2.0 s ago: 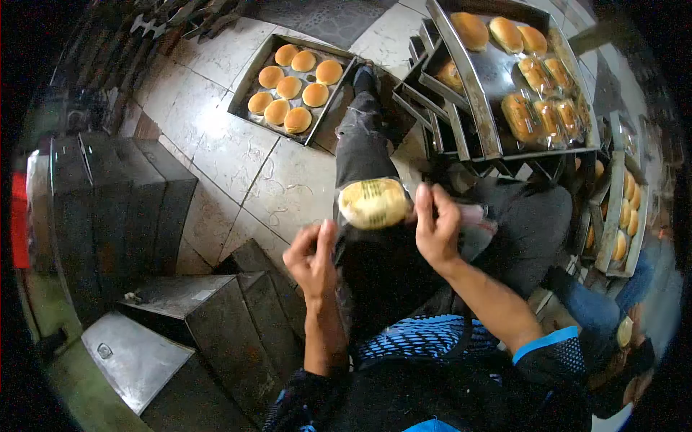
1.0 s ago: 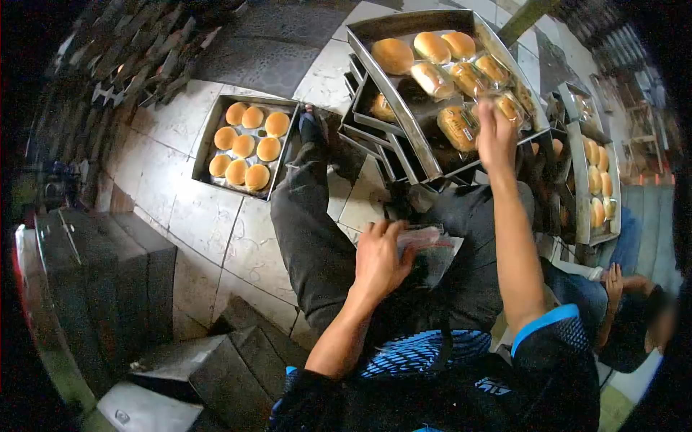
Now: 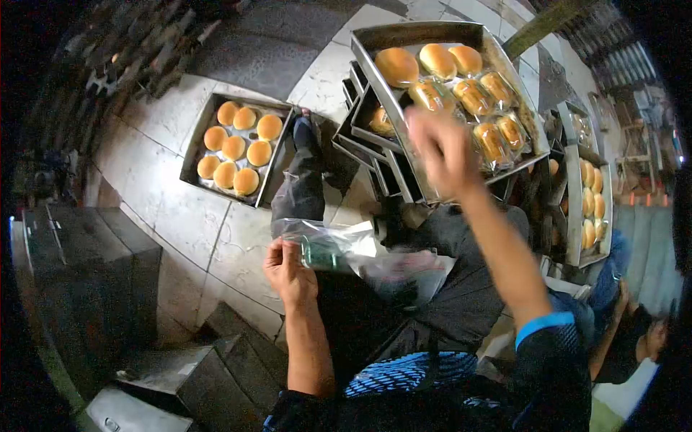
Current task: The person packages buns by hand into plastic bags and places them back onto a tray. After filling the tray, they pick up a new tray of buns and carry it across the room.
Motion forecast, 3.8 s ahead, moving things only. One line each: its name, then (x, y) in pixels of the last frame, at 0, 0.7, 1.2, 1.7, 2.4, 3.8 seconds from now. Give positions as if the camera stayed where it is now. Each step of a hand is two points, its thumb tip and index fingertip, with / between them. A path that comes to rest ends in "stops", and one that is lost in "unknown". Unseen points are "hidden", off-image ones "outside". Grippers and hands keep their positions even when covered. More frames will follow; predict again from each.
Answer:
golden bun: (397, 67) (439, 136) (360, 254) (346, 262) (361, 323) (316, 290)
clear plastic bag: (328, 244) (337, 207) (346, 230) (337, 257) (352, 311) (317, 285)
left hand: (286, 238)/(290, 238) (294, 232)/(298, 227) (379, 299)/(364, 251) (341, 290)/(346, 254) (315, 347)/(311, 335) (274, 317)/(281, 320)
right hand: (414, 131)/(411, 126) (468, 139)/(453, 118) (401, 330)/(389, 303) (399, 390)/(396, 383) (416, 335)/(421, 325) (362, 304)/(360, 282)

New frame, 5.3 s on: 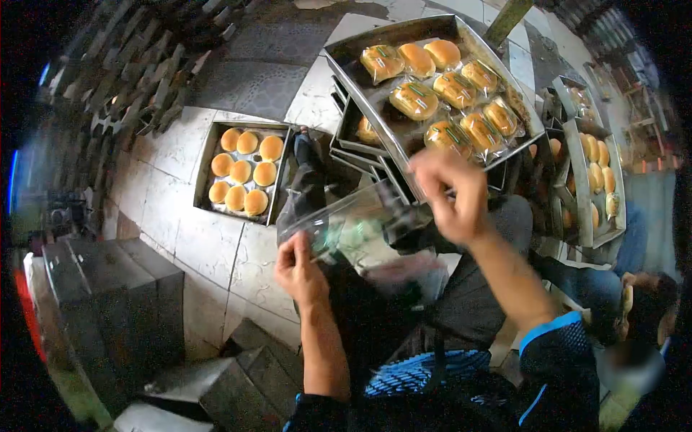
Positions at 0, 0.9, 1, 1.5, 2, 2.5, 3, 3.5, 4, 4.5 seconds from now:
golden bun: (442, 54) (480, 76) (448, 138) (426, 277) (399, 292) (338, 324) (284, 267) (296, 265) (348, 325) (317, 275)
clear plastic bag: (344, 221) (328, 234) (332, 215) (333, 255) (350, 278) (328, 284) (296, 271) (309, 275) (346, 313) (320, 272)
left hand: (297, 236)/(301, 234) (280, 233)/(289, 229) (286, 232)/(292, 227) (290, 286)/(294, 280) (291, 302)/(294, 297) (307, 416)/(261, 310) (255, 312)/(285, 262) (261, 300)/(296, 262) (307, 353)/(306, 342) (284, 294)/(284, 290)
right hand: (420, 177)/(418, 170) (499, 68)/(487, 64) (487, 126)/(465, 117) (472, 295)/(446, 265) (432, 325)/(413, 284) (381, 370)/(351, 380) (388, 367)/(367, 360) (380, 332)/(375, 320) (374, 325)/(371, 315) (306, 275)/(315, 265)

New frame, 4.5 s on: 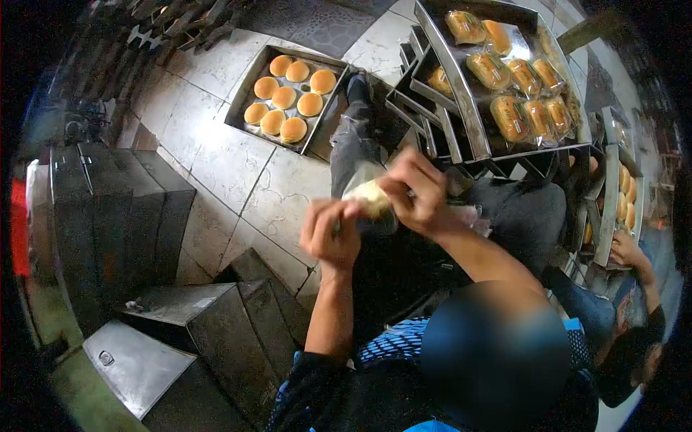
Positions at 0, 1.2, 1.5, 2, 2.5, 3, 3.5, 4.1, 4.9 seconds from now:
golden bun: (370, 199) (523, 38) stops
golden bun: (496, 37) (496, 37) (496, 37) (496, 37) (496, 37) (513, 40) (431, 196) (403, 180) (414, 241)
clear plastic bag: (370, 199) (525, 39) stops
clear plastic bag: hidden hidden hidden (451, 206) (375, 186) (382, 214) (399, 176) (385, 174) (402, 227)
left hand: (343, 202)/(340, 200) (386, 188)/(379, 194) (447, 223)/(449, 216) (455, 219)/(450, 206) (341, 164)/(344, 167) (339, 155)/(345, 161) (392, 179)/(401, 144) (373, 206)/(406, 174) (391, 242)/(386, 233)
right hand: (377, 184)/(387, 177) (549, 46)/(547, 49) (491, 185)/(492, 179) (534, 203)/(533, 201) (495, 36)/(498, 37) (516, 14)/(515, 20) (466, 252)/(471, 205) (435, 299)/(434, 283) (470, 233)/(468, 224)

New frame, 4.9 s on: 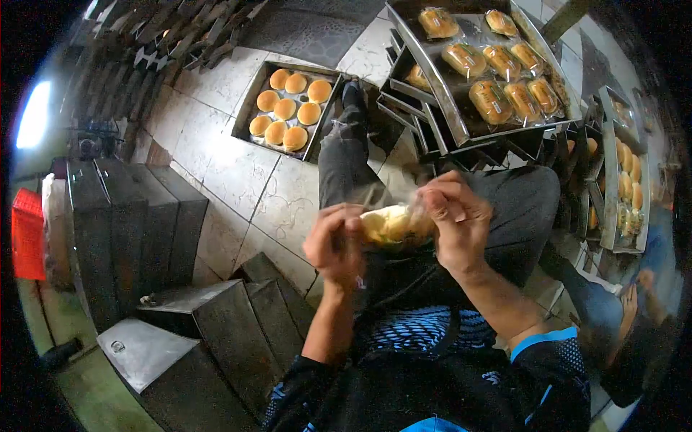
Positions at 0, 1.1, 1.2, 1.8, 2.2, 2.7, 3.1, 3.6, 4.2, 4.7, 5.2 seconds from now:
golden bun: (394, 226) (358, 228) (348, 221) (479, 25) (479, 25) (479, 25) (479, 25) hidden hidden hidden hidden
golden bun: (319, 91) (319, 91) (319, 91) (319, 91) (319, 91) (317, 93) (296, 73) (472, 122) (531, 107) stops
golden bun: (309, 113) (309, 113) (309, 113) (309, 113) (309, 113) (302, 115) (260, 107) (408, 107) (487, 80) stops
metal baking tray: (287, 109) (287, 109) (287, 109) (287, 109) (288, 108) (283, 111) (249, 95) (414, 54) (488, 54) (481, 49) (481, 49)
clear plastic bag: (391, 218) (362, 230) (354, 222) (479, 26) (479, 26) (479, 26) (479, 26) hidden hidden hidden hidden
left hand: (354, 218)/(352, 212) (315, 250)/(318, 252) (299, 233)/(306, 238) (291, 180)/(294, 180) (297, 150)/(276, 157) (284, 158)/(287, 157) (201, 171)/(200, 172) (270, 115)/(269, 119) (389, 78)/(370, 69) (433, 202)/(432, 199) (409, 172)/(418, 175)
right hand: (422, 201)/(421, 194) (402, 206)/(412, 215) (394, 195)/(396, 189) (495, 28)/(500, 28) (419, 191)/(416, 185) (474, 185)/(474, 180) (475, 185)/(473, 175) (537, 170)/(539, 130) (564, 140)/(569, 118) (465, 200)/(464, 191) (507, 181)/(509, 173)

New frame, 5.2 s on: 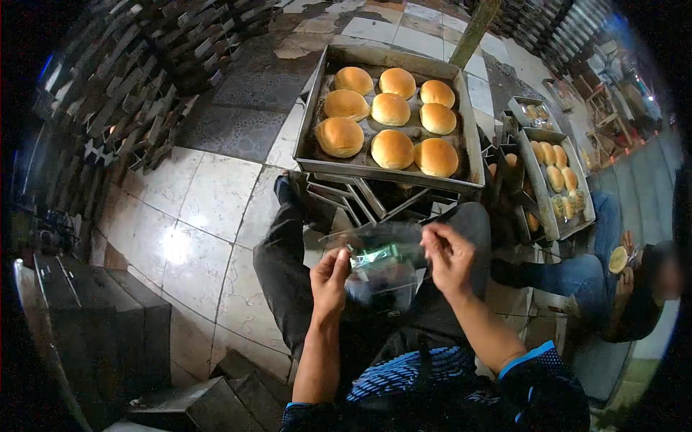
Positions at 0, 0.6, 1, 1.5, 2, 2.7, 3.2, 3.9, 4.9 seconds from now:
golden bun: (437, 158) (442, 153) (461, 167) (402, 314) (403, 285) (392, 267) (341, 279) (317, 263) (293, 275)
clear plastic bag: (378, 255) (354, 258) (337, 247) (373, 283) (324, 298) (321, 278) (328, 269) (321, 273) (301, 282)
left hand: (343, 254)/(351, 255) (299, 249)/(308, 247) (302, 246)/(314, 247) (348, 275)/(359, 272) (289, 302)/(293, 294) (285, 285)/(290, 280) (283, 290)/(310, 237) (302, 272)/(314, 251) (269, 297)/(261, 300)
right hand: (425, 237)/(424, 231) (441, 125)/(452, 135) (491, 154)/(475, 154) (408, 314)/(405, 289) (426, 289)/(411, 272) (420, 279)/(399, 254) (384, 316)/(365, 296) (362, 350)/(358, 346) (321, 276)/(321, 269)

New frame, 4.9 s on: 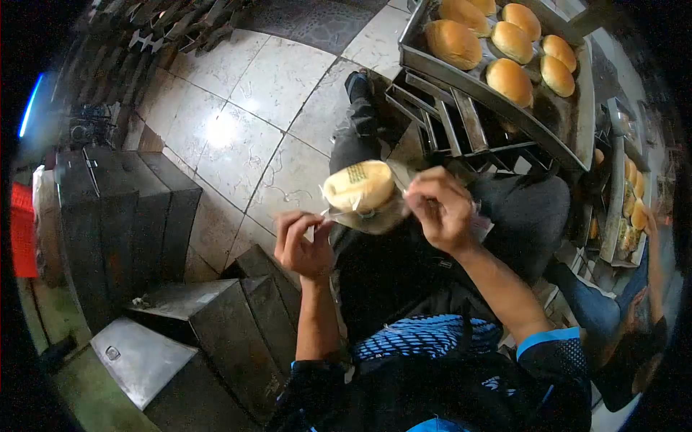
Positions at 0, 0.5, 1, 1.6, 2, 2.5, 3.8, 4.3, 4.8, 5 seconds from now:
golden bun: (359, 186) (365, 198) (353, 206) (564, 120) stops
golden bun: (509, 82) (509, 82) (509, 82) (509, 82) (509, 82) (509, 82) (430, 209) (398, 186) (394, 198) (438, 241)
clear plastic bag: (365, 197) (366, 199) (353, 206) (564, 122) stops
clear plastic bag: hidden hidden hidden hidden (487, 224) (478, 188) (442, 211) (420, 224) (406, 231) (455, 256)
left hand: (327, 210)/(314, 212) (316, 217)/(323, 224) (317, 197)/(322, 196) (452, 220)/(453, 212) (470, 216)/(464, 206) (426, 185)/(429, 185) (388, 193)/(418, 143) (368, 219)/(408, 170) (363, 212)/(399, 186) (411, 240)/(415, 212)
right hand: (405, 202)/(406, 193) (407, 183)/(410, 199) (376, 228)/(371, 185) (537, 185)/(537, 184) (526, 204)/(530, 202) (517, 184)/(523, 179) (458, 276)/(466, 240) (452, 319)/(440, 305) (461, 253)/(470, 232) (489, 247)/(490, 233)

